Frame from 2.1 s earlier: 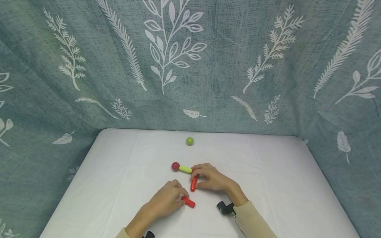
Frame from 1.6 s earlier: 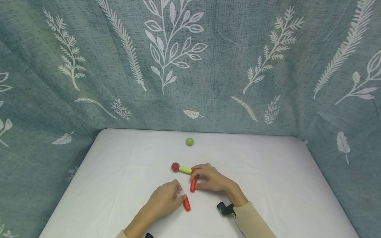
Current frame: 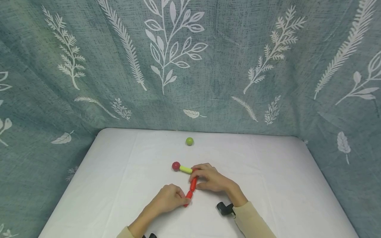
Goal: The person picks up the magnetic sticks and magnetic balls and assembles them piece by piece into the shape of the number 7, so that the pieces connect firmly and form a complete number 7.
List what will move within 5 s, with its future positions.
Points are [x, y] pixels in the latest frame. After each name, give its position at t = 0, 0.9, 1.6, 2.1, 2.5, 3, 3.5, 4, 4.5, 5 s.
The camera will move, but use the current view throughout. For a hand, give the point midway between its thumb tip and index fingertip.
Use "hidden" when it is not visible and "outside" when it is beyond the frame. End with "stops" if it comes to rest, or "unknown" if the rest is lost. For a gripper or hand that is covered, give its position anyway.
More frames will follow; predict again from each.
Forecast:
left hand: [192, 199] [195, 191] [192, 190] [193, 191] [195, 191] [193, 187] [188, 142] [193, 138] stops
right hand: [198, 182] [201, 172] [201, 173] [201, 173] [200, 171] stops

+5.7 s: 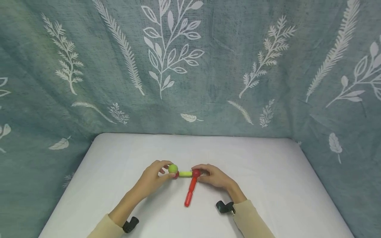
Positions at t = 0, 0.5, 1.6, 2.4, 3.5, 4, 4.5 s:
red magnetic stick: [189, 199] [189, 199] [188, 200] [188, 199] [187, 198] [196, 194] [198, 192]
green magnetic ball: [173, 169] [178, 197] [180, 209] [181, 209] [183, 209] [193, 206] [195, 204]
red magnetic stick: [193, 184] [193, 184] [192, 186] [193, 182] [193, 184] [200, 179] [202, 178]
yellow-green magnetic stick: [186, 174] [186, 174] [185, 174] [185, 174] [186, 173] [192, 171] [194, 170]
dark red magnetic ball: [176, 175] [176, 175] [174, 175] [174, 174] [176, 172] [182, 170] [184, 170]
dark red magnetic ball: [196, 173] [196, 173] [195, 174] [195, 174] [196, 173] [202, 171] [204, 170]
left hand: [180, 168] [184, 195] [187, 208] [187, 208] [189, 208] [198, 205] [199, 204]
right hand: [199, 172] [199, 171] [196, 185] [194, 191] [195, 184] [204, 169] [206, 169]

